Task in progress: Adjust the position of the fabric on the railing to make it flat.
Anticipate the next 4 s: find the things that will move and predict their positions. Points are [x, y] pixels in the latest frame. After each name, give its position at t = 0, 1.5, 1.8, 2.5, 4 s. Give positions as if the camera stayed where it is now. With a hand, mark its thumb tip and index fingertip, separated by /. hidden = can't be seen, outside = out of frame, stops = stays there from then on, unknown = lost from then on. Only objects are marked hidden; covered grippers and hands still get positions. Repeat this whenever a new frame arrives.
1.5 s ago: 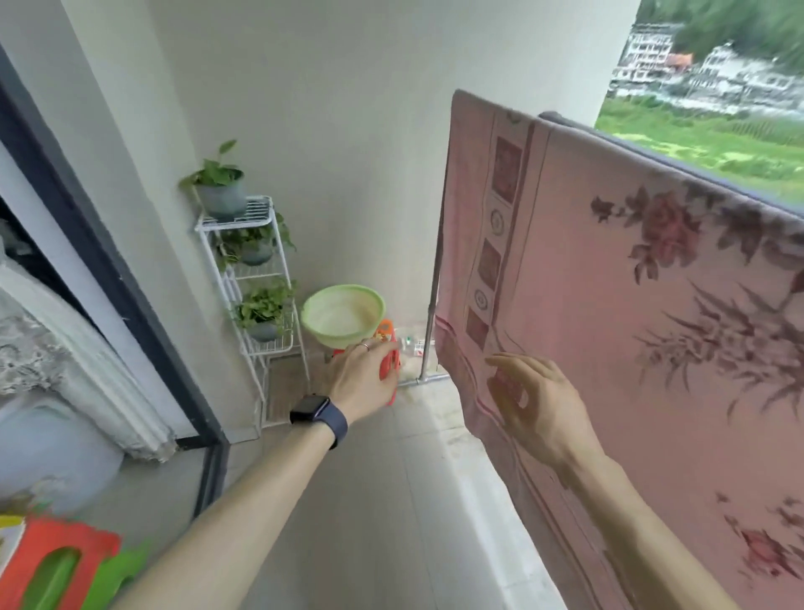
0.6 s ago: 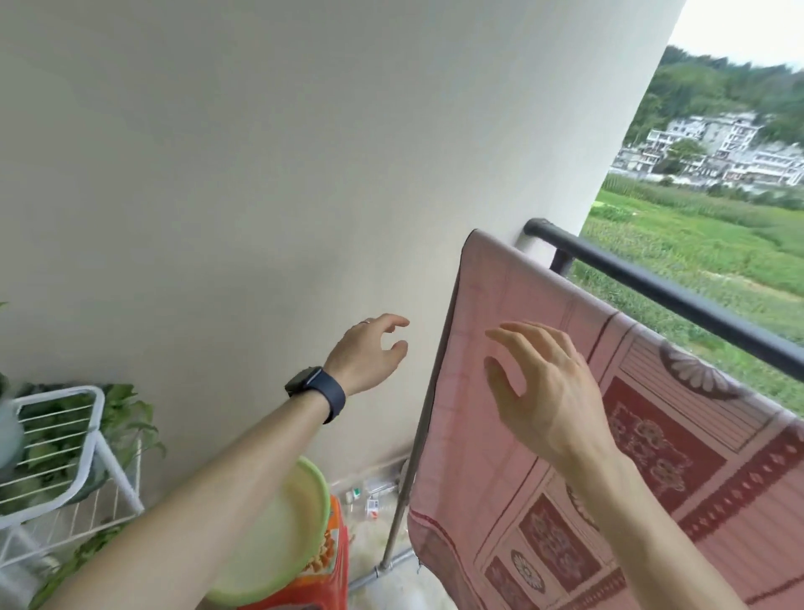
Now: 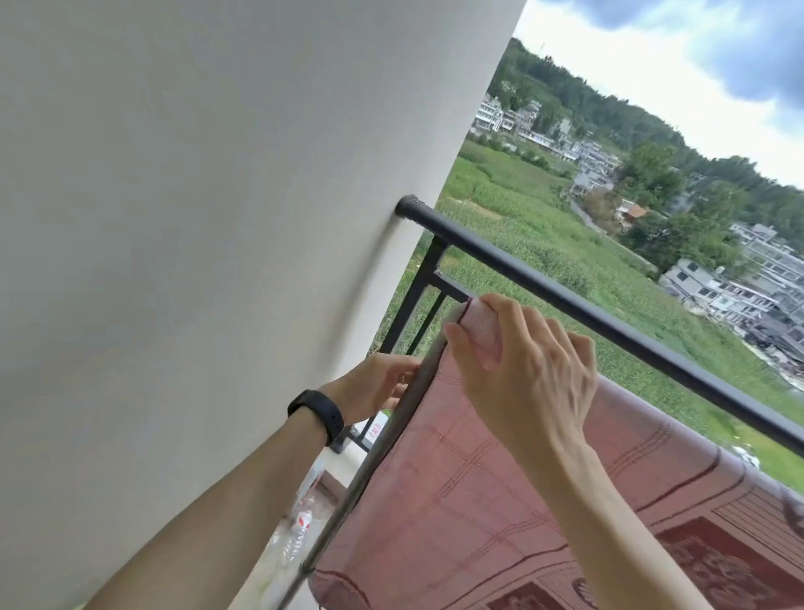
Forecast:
pink patterned sheet: [553, 503] [527, 494] [547, 492] [558, 502] [557, 485]
left hand: [427, 372]/[429, 384] [421, 354]/[420, 361] [382, 413]/[391, 414] [346, 414]/[338, 428] [335, 436]/[333, 447]
right hand: [454, 323]/[485, 304] [461, 319]/[468, 301] [382, 416]/[418, 450] [423, 474]/[432, 492] [347, 578]/[351, 565]

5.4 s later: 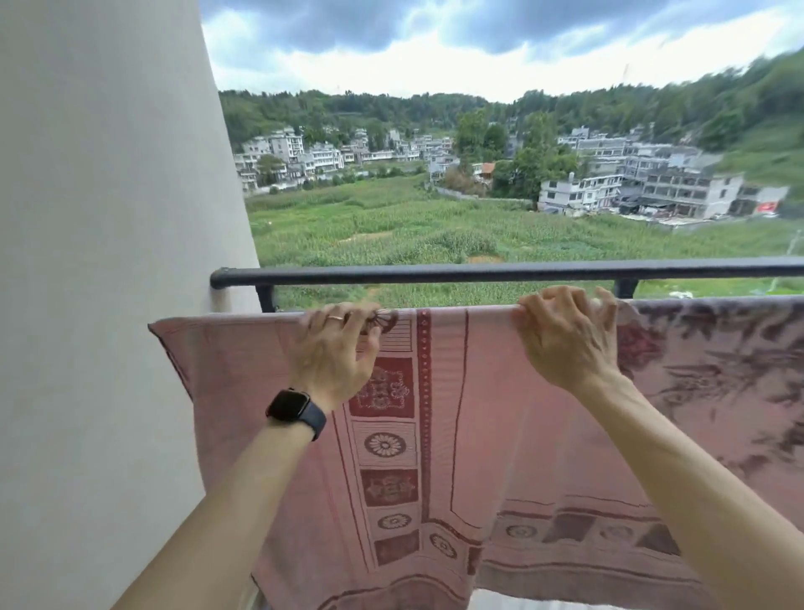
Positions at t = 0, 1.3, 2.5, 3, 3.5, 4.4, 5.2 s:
pink patterned sheet: [515, 440] outside outside outside outside outside outside
left hand: [371, 334]/[369, 308] outside outside outside outside outside outside
right hand: [522, 304]/[534, 316] outside outside outside outside outside outside

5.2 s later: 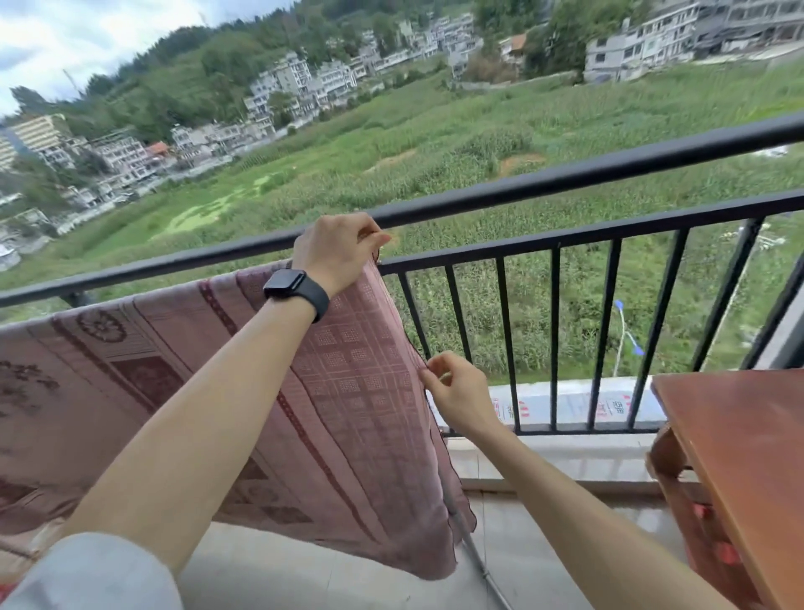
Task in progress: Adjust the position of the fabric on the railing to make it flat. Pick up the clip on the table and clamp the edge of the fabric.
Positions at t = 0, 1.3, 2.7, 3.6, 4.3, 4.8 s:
pink patterned sheet: [276, 415] [533, 458] [533, 458] [239, 380] [242, 373] [247, 364]
gray plastic clip: hidden outside [749, 432] [454, 275] [387, 256] [391, 261]
gray plastic clip: hidden outside [738, 385] [397, 259] [374, 216] [378, 328]
left hand: [390, 231]/[379, 237] outside [728, 396]/[735, 419] [420, 257]/[415, 238] [390, 239]/[379, 238] [384, 318]/[373, 323]
right hand: [419, 369]/[425, 376] outside [765, 452]/[760, 443] [473, 289]/[471, 273] [402, 249]/[401, 243] [446, 332]/[446, 313]

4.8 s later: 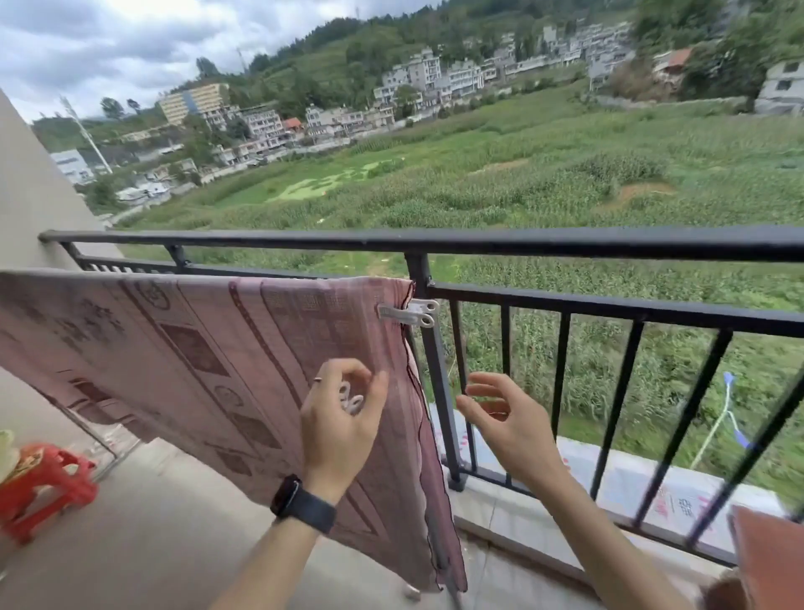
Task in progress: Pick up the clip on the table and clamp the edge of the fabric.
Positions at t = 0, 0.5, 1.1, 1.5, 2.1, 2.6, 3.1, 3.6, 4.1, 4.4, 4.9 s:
pink patterned sheet: [226, 390] [226, 390] [365, 523] [361, 538] [382, 541] [375, 540] [368, 517] [360, 527] [366, 525] [363, 522] [368, 510]
gray plastic clip: [350, 400] hidden hidden hidden hidden hidden hidden [482, 609] outside outside outside
left hand: [383, 373]/[370, 376] [433, 577]/[419, 575] [443, 583]/[432, 570] [432, 589]/[429, 587] [467, 600]/[463, 604] [469, 600]/[464, 593] [461, 592]/[462, 579] [465, 584]/[467, 584] [467, 583]/[470, 582] [459, 597]/[460, 590] [468, 588]/[464, 590]
right hand: [456, 400]/[465, 378] [459, 565]/[474, 550] [453, 572]/[452, 570] [452, 575]/[455, 587] [466, 591]/[460, 591] [469, 597]/[462, 595] [470, 596]/[465, 579] outside outside outside/[497, 604] outside/[489, 608]

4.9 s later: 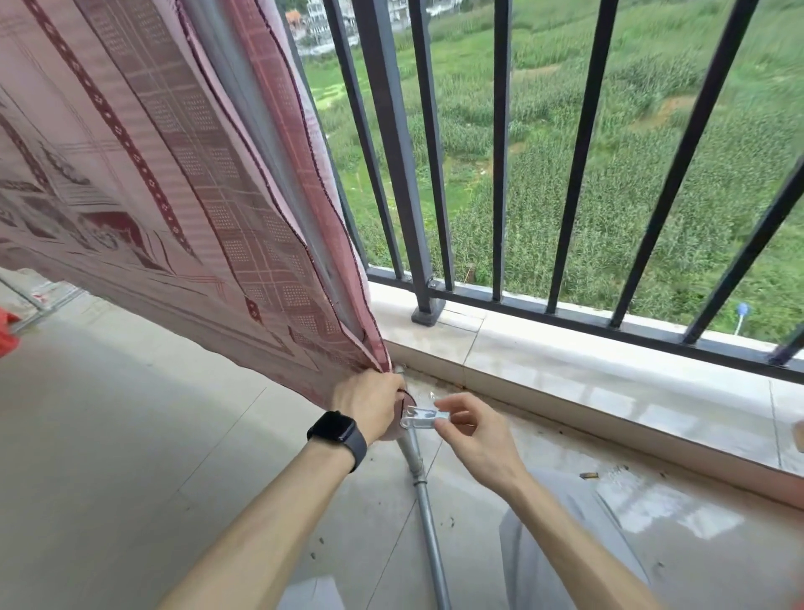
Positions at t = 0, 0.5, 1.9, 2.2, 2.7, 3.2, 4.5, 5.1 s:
pink patterned sheet: [176, 189] [181, 194] [195, 202] [191, 193] [221, 224] stops
gray plastic clip: [425, 418] [452, 413] [429, 407] [415, 400] [404, 426] stops
left hand: [403, 381]/[398, 388] [383, 382]/[398, 373] [384, 376]/[390, 383] [397, 381]/[397, 381] [421, 454]/[432, 447] [586, 394]/[574, 396] unknown
right hand: [434, 420]/[435, 407] [450, 402]/[434, 405] [430, 420]/[438, 408] [408, 414]/[416, 393] [458, 409]/[448, 401] outside/[790, 378] unknown

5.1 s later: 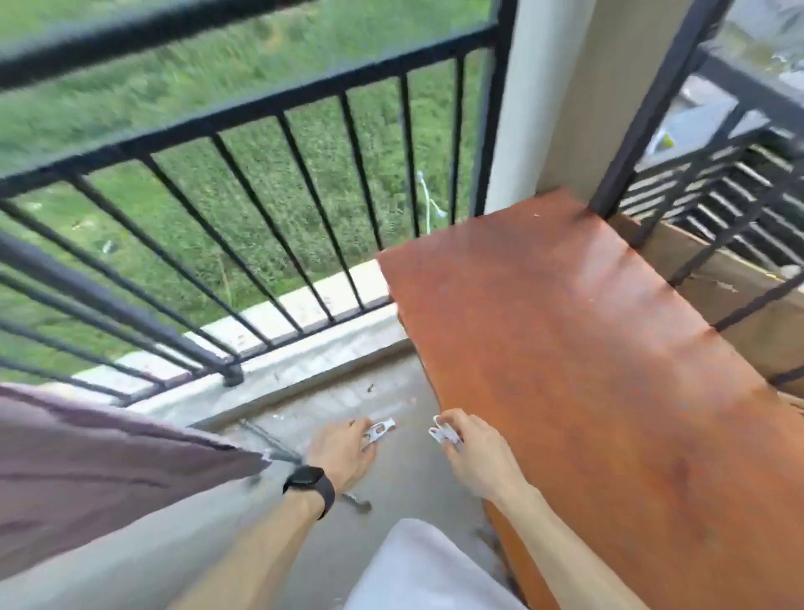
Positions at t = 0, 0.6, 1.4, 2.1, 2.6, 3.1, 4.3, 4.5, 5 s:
gray plastic clip: [378, 431] outside hidden hidden hidden hidden hidden outside hidden
gray plastic clip: [445, 431] outside hidden hidden hidden hidden hidden hidden hidden
left hand: [375, 437]/[375, 423] outside unknown
right hand: [445, 441]/[438, 421] outside unknown

